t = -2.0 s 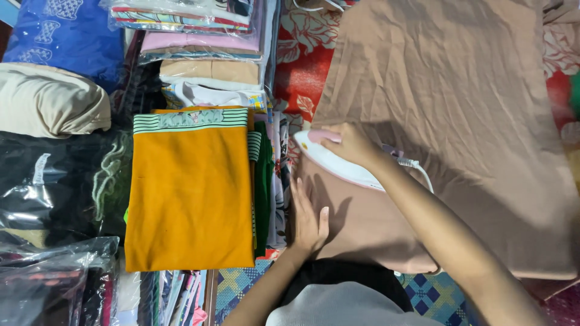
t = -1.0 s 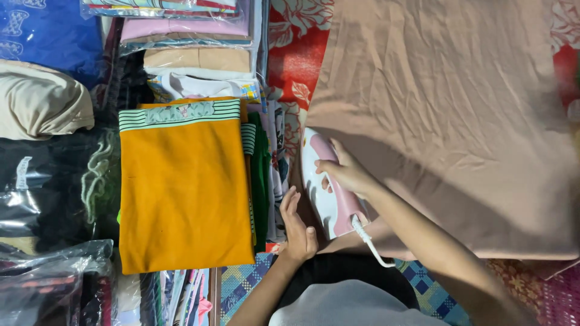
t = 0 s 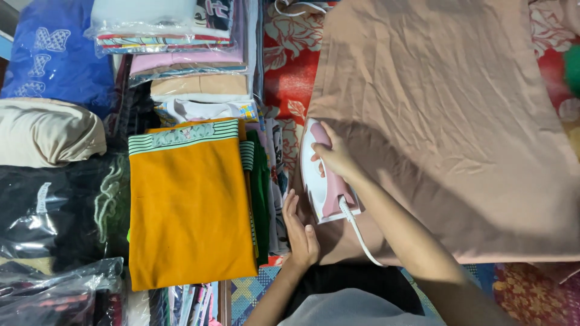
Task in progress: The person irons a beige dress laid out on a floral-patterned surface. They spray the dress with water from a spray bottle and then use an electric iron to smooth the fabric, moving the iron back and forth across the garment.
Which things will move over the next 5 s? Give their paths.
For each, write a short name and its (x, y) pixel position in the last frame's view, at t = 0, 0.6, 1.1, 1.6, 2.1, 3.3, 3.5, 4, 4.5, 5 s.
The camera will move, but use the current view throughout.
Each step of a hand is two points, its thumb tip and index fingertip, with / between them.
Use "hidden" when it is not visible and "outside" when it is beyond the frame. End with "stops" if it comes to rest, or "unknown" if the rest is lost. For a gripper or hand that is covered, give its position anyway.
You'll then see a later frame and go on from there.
pink and white electric iron: (326, 174) (374, 199) (355, 138) (354, 161) (350, 168) (347, 145) (376, 182) (368, 141) (382, 158) (374, 151)
left hand: (308, 224)/(299, 195) (321, 163)/(308, 142) (333, 172)/(315, 149) (328, 171)/(313, 149) (326, 170)/(312, 150) (325, 169)/(310, 149) (328, 169)/(311, 149) (347, 170)/(328, 149) stops
right hand: (314, 144)/(324, 123) (365, 184)/(359, 157) (345, 105)/(350, 89) (340, 136)/(345, 115) (339, 144)/(341, 122) (334, 123)/(329, 103) (365, 168)/(359, 142) (359, 113)/(360, 101) (372, 132)/(374, 116) (362, 128)/(362, 109)

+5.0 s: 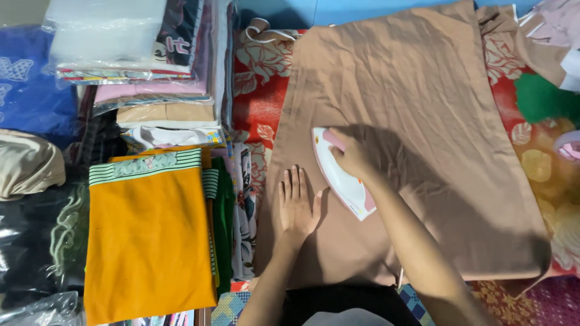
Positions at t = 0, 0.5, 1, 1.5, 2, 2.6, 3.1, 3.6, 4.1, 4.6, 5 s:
pink and white electric iron: (345, 173) (397, 212) (364, 145) (391, 188) (362, 143) (378, 159) (374, 153) (374, 175) (347, 135) (347, 150) (361, 186)
right hand: (332, 151)/(332, 132) (390, 197)/(388, 175) (352, 118)/(351, 102) (382, 169)/(380, 150) (346, 120)/(342, 104) (363, 139)/(357, 122) (361, 130)/(359, 114) (363, 152)/(361, 134) (335, 106)/(339, 91) (336, 121)/(339, 106) (349, 170)/(345, 146)

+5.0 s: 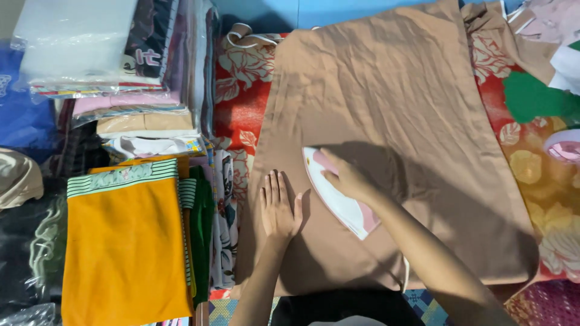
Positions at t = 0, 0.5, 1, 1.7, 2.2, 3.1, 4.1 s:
pink and white electric iron: (342, 192) (460, 203) (452, 177) (422, 193) (473, 168) (424, 146) (397, 143)
left hand: (301, 196)/(280, 175) (299, 194)/(279, 174) (317, 195)/(287, 172) (320, 192)/(286, 172) (316, 191)/(285, 173) (318, 191)/(287, 172) (312, 189)/(287, 172)
right hand: (329, 176)/(325, 152) (442, 174)/(453, 168) (435, 146)/(445, 153) (390, 186)/(406, 188) (447, 144)/(463, 151) (401, 120)/(413, 129) (368, 127)/(383, 132)

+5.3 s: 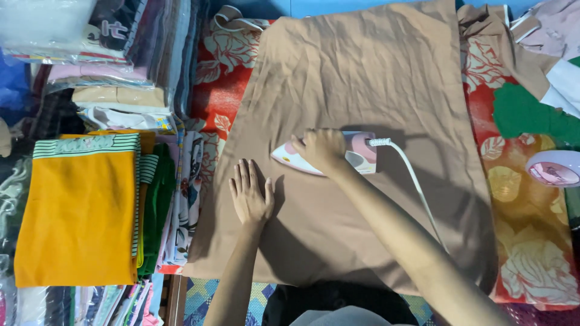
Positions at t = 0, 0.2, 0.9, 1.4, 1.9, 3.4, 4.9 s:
pink and white electric iron: (328, 152) (345, 161) (368, 162) (286, 157) (438, 168) (474, 158) (443, 138)
left hand: (271, 180)/(251, 162) (270, 181)/(249, 163) (247, 189)/(225, 175) (251, 189)/(221, 176) (251, 186)/(224, 174) (345, 202)/(320, 170) (346, 203)/(320, 171)
right hand: (293, 138)/(312, 145) (316, 156)/(329, 157) (345, 137)/(360, 147) (250, 145)/(262, 146) (423, 137)/(433, 143) (474, 113)/(485, 132) (418, 118)/(436, 121)

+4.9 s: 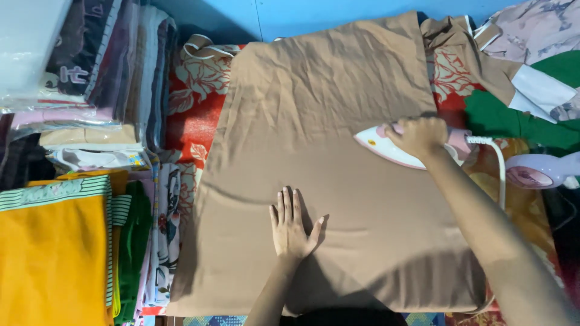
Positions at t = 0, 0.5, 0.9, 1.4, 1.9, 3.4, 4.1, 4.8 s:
pink and white electric iron: (412, 146) (405, 151) (393, 151) (370, 154) (350, 166) (276, 232) (241, 212) (314, 190)
left hand: (325, 221)/(295, 191) (322, 222)/(293, 192) (322, 221)/(293, 192) (323, 222)/(294, 192) (324, 221)/(294, 191) (214, 238)/(188, 227) (199, 249)/(180, 235) (215, 237)/(187, 232)
right hand: (386, 128)/(405, 129) (373, 146)/(393, 143) (364, 145)/(383, 143) (340, 138)/(360, 142) (315, 158)/(335, 156) (243, 243)/(238, 226) (202, 204)/(207, 192) (291, 169)/(290, 154)

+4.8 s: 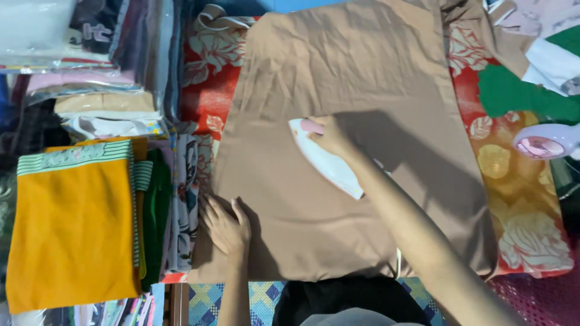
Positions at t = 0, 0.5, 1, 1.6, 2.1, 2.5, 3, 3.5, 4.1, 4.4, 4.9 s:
pink and white electric iron: (332, 158) (449, 173) (290, 218) (437, 176) (456, 124) (456, 124) (515, 185) (534, 184) stops
beige dress: (349, 145) (349, 145) (349, 145) (349, 145) (349, 145) (349, 145) (349, 145) (343, 147) (357, 172) (363, 163) (348, 138)
left hand: (237, 201)/(209, 197) (233, 201)/(207, 196) (218, 212)/(202, 196) (324, 186)/(304, 163) (329, 186)/(306, 161) (284, 185)/(257, 168) (220, 199)/(203, 187) (218, 195)/(210, 199) (205, 280)/(215, 278) (215, 295)/(223, 289) (222, 220)/(220, 216)
right hand: (310, 136)/(308, 122) (449, 140)/(453, 134) (255, 211)/(257, 192) (429, 150)/(438, 136) (453, 93)/(461, 86) (449, 97)/(458, 88) (512, 162)/(525, 144) (464, 211)/(474, 214) (549, 273)/(547, 272) (499, 299)/(517, 313) (472, 234)/(474, 255)

